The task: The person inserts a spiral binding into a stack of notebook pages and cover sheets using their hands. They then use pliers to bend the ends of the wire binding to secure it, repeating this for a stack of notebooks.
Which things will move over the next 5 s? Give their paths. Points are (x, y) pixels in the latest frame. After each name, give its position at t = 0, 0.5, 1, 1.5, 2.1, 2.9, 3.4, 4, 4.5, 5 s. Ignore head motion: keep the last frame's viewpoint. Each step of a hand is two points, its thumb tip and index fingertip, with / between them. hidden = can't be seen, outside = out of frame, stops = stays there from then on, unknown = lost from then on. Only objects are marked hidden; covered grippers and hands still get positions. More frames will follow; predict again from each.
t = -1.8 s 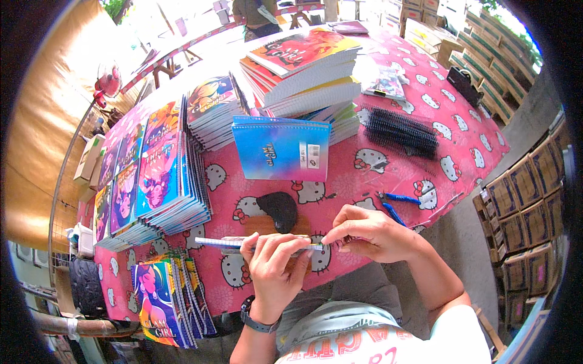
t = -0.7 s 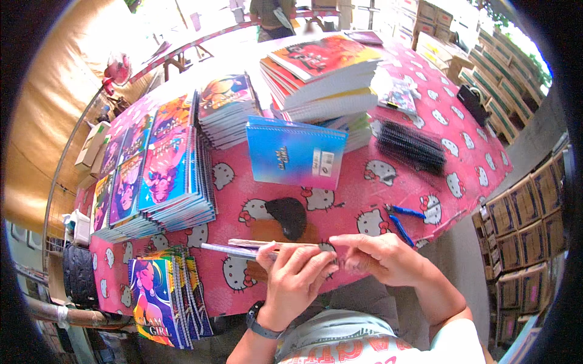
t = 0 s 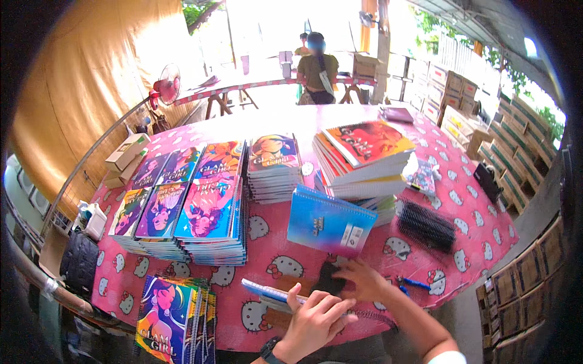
Glam Girl notebook with blue back cover: (286, 298) (280, 302) (288, 304) (296, 302) (296, 305) (293, 302) (295, 304) (293, 312) (319, 334) (303, 335)
black rubber pad: (332, 278) (346, 278) (362, 302) (345, 305) (334, 281) (302, 275) (297, 267) (308, 268) stops
black spiral binding coil: (372, 317) (380, 319) (388, 321) (367, 318) (343, 308) (326, 302) (313, 298) (318, 302) (317, 314) (234, 324)
left hand: (353, 315)/(349, 306) (346, 306)/(338, 303) (337, 312)/(332, 293) (321, 311)/(313, 275) (292, 300)/(250, 271) (293, 295)/(262, 271) (294, 295)/(263, 271) (307, 299)/(299, 285) (332, 309)/(325, 300) (310, 305)/(306, 292)
right hand: (339, 300)/(329, 275) (342, 293)/(338, 274) (380, 301)/(352, 297) (357, 303)/(342, 289) (340, 292)/(334, 281) (322, 285)/(310, 276) (304, 277)/(298, 264) (313, 317)/(307, 288) (329, 315)/(335, 304) (308, 315)/(295, 299)

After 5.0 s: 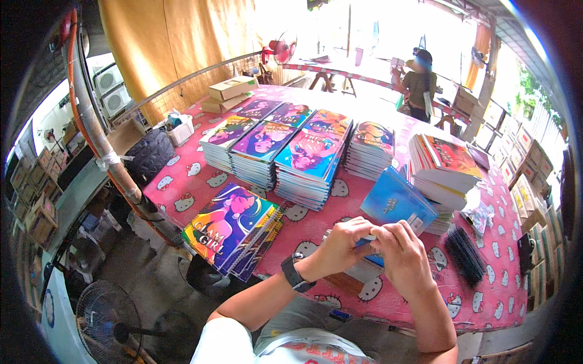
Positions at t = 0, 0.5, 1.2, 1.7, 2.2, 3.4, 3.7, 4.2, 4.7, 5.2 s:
Glam Girl notebook with blue back cover: (372, 255) (231, 216) stops
Glam Girl notebook with blue back cover: (397, 205) (397, 205) (400, 210) (422, 224) (381, 243) (348, 253) (356, 255) (359, 252) (355, 247) (349, 241)
black spiral binding coil: (307, 239) (251, 229) (263, 230) (263, 230) (263, 230) hidden hidden hidden hidden hidden
black spiral binding coil: hidden hidden hidden hidden hidden hidden (456, 271) (430, 279) (427, 278) (424, 277)
wooden notebook holder: (351, 271) (349, 264) (359, 259) stops
left hand: (375, 247)/(379, 233) (212, 251)/(221, 243) (303, 254)/(300, 227) (357, 234)/(353, 200) (337, 230)/(337, 219) (326, 218)/(326, 213) (330, 214)/(332, 217) (330, 219)/(337, 218) (330, 214)/(339, 221) (387, 260)/(388, 247)
right hand: (373, 251)/(376, 227) (372, 274)/(377, 255) (417, 230)/(422, 227) (438, 249)/(442, 248) (396, 280)/(403, 270) (447, 271)/(453, 267) (454, 272)/(456, 267) (417, 273)/(422, 264) (392, 271)/(392, 270) (388, 273)/(389, 274)

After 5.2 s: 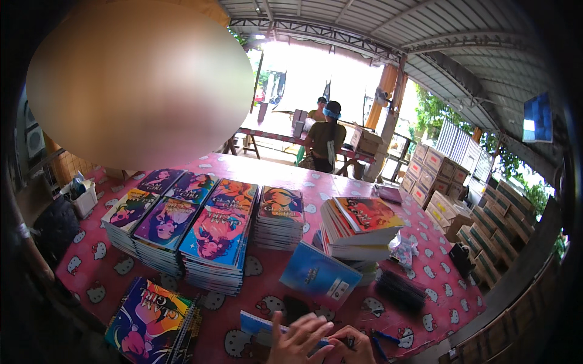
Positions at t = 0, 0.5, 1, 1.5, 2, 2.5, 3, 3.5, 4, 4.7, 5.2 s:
Glam Girl notebook with blue back cover: (282, 335) (290, 329) (290, 331) (289, 333) (289, 335) (291, 334) (287, 334) (283, 331) (288, 331) (290, 331) (297, 333)
black rubber pad: (296, 308) (296, 308) (296, 308) (296, 308) (296, 308) (296, 308) (296, 308) (295, 318) (345, 337) (332, 323) (329, 317)
black spiral binding coil: (369, 334) (366, 335) (357, 340) (356, 347) (357, 350) (350, 350) (350, 354) (355, 355) (366, 353) (356, 344) (344, 341)
left hand: (327, 339)/(324, 327) (319, 344)/(329, 335) (324, 347)/(327, 339) (322, 350)/(323, 343) (322, 352)/(323, 346) (321, 350)/(325, 346) (328, 356)/(330, 346) (326, 350)/(328, 344) (331, 350)/(330, 337) (315, 345)/(311, 313) (283, 330)/(252, 302)
right hand: (330, 342)/(331, 342) (357, 335)/(353, 326) (344, 345)/(344, 332) (341, 347)/(343, 342) (342, 352)/(343, 345) (338, 350)/(339, 343) (340, 352)/(332, 335) (296, 333)/(289, 308) (367, 337)/(333, 337) (342, 335)/(329, 331) (335, 323)/(323, 315)

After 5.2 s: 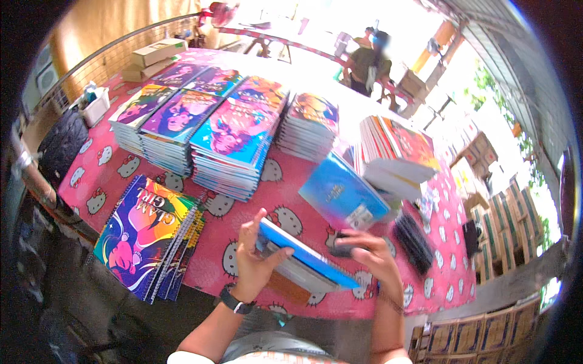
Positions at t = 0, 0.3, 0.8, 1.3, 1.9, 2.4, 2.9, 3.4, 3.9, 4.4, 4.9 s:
Glam Girl notebook with blue back cover: (306, 258) (306, 258) (309, 259) (309, 259) (309, 260) (345, 290) (362, 303) (365, 274) (215, 194) (133, 220) (136, 226)
black rubber pad: (346, 246) (346, 256) (327, 245) (307, 232) (319, 223) (333, 236) stops
black spiral binding coil: (355, 280) (341, 273) (336, 270) (326, 262) (321, 259) (354, 275) (368, 288) (365, 246) (206, 174) (165, 238) (166, 239)
left hand: (292, 250)/(263, 210) (293, 251)/(268, 211) (296, 252)/(271, 212) (292, 253)/(268, 215) (283, 242)/(273, 217) (350, 280)/(353, 266) (361, 287)/(364, 277) (350, 262)/(347, 234) (157, 235)/(152, 205) (140, 249)/(140, 233) (168, 269)/(150, 236)
right hand: (353, 255)/(339, 242) (337, 254)/(326, 244) (349, 255)/(322, 248) (320, 243)/(303, 231) (312, 239)/(321, 214) (344, 286)/(365, 268) (361, 291)/(375, 279) (385, 266)/(392, 254) (393, 255)/(391, 215) (357, 264)/(354, 251) (388, 216)/(396, 208)

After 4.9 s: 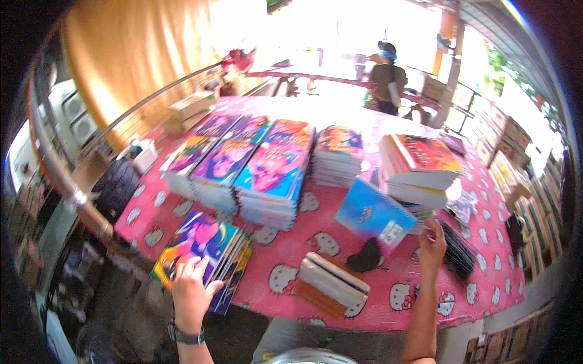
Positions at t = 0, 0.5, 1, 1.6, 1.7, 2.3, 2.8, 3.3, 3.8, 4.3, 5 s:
Glam Girl notebook with blue back cover: (374, 217) (400, 205) (357, 275) (325, 276) (323, 279) (338, 272) (339, 269) (334, 271) (335, 272) (331, 272) (326, 271)
black rubber pad: (365, 257) (365, 257) (365, 257) (365, 257) (365, 257) (365, 257) (365, 257) (365, 257) (371, 259) (380, 273) (378, 277)
black spiral binding coil: hidden hidden hidden hidden hidden (463, 247) (403, 302) (393, 307) (396, 314) (396, 312) (395, 308)
wooden notebook holder: (331, 285) (331, 285) (331, 285) (331, 285) (331, 285) (331, 285) (331, 285) (331, 285) (331, 285) (319, 283) hidden
left hand: (222, 286)/(207, 259) (334, 247)/(310, 203) (317, 264)/(315, 248) (298, 241)/(295, 229) (295, 241)/(292, 228) (372, 303)/(375, 274) (364, 298)/(368, 290) (360, 298)/(364, 293) (368, 304)/(376, 293) (376, 297)/(377, 290) (348, 293)/(347, 282)
right hand: (420, 230)/(427, 222) (424, 241)/(428, 237) (377, 309)/(379, 300) (440, 258)/(445, 255) (435, 262)/(441, 259) (461, 242)/(465, 230) (388, 303)/(389, 291) (380, 308)/(377, 297) (372, 271)/(383, 248) (380, 279)/(376, 268) (383, 282)/(375, 278)

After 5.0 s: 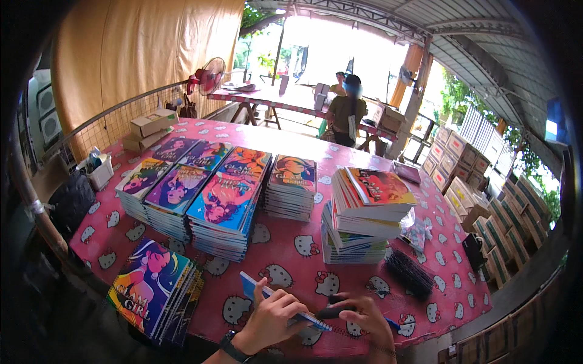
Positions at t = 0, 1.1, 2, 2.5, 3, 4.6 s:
Glam Girl notebook with blue back cover: (282, 304) (287, 308) (300, 309) (300, 307) (309, 310) (156, 278)
black rubber pad: (335, 308) (319, 307) (309, 295) (297, 279) (319, 295) hidden
black spiral binding coil: (355, 337) (348, 334) (330, 321) (313, 307) (324, 306) (180, 291)
left hand: (306, 324)/(304, 314) (277, 294)/(242, 257) (268, 283)/(268, 268) (269, 285)/(268, 269) (293, 290)/(295, 277) (149, 291)/(123, 262)
right hand: (340, 313)/(332, 309) (333, 312)/(319, 305) (319, 303)/(308, 294) (305, 280)/(300, 278) (315, 314)/(318, 278) (231, 317)/(244, 288)

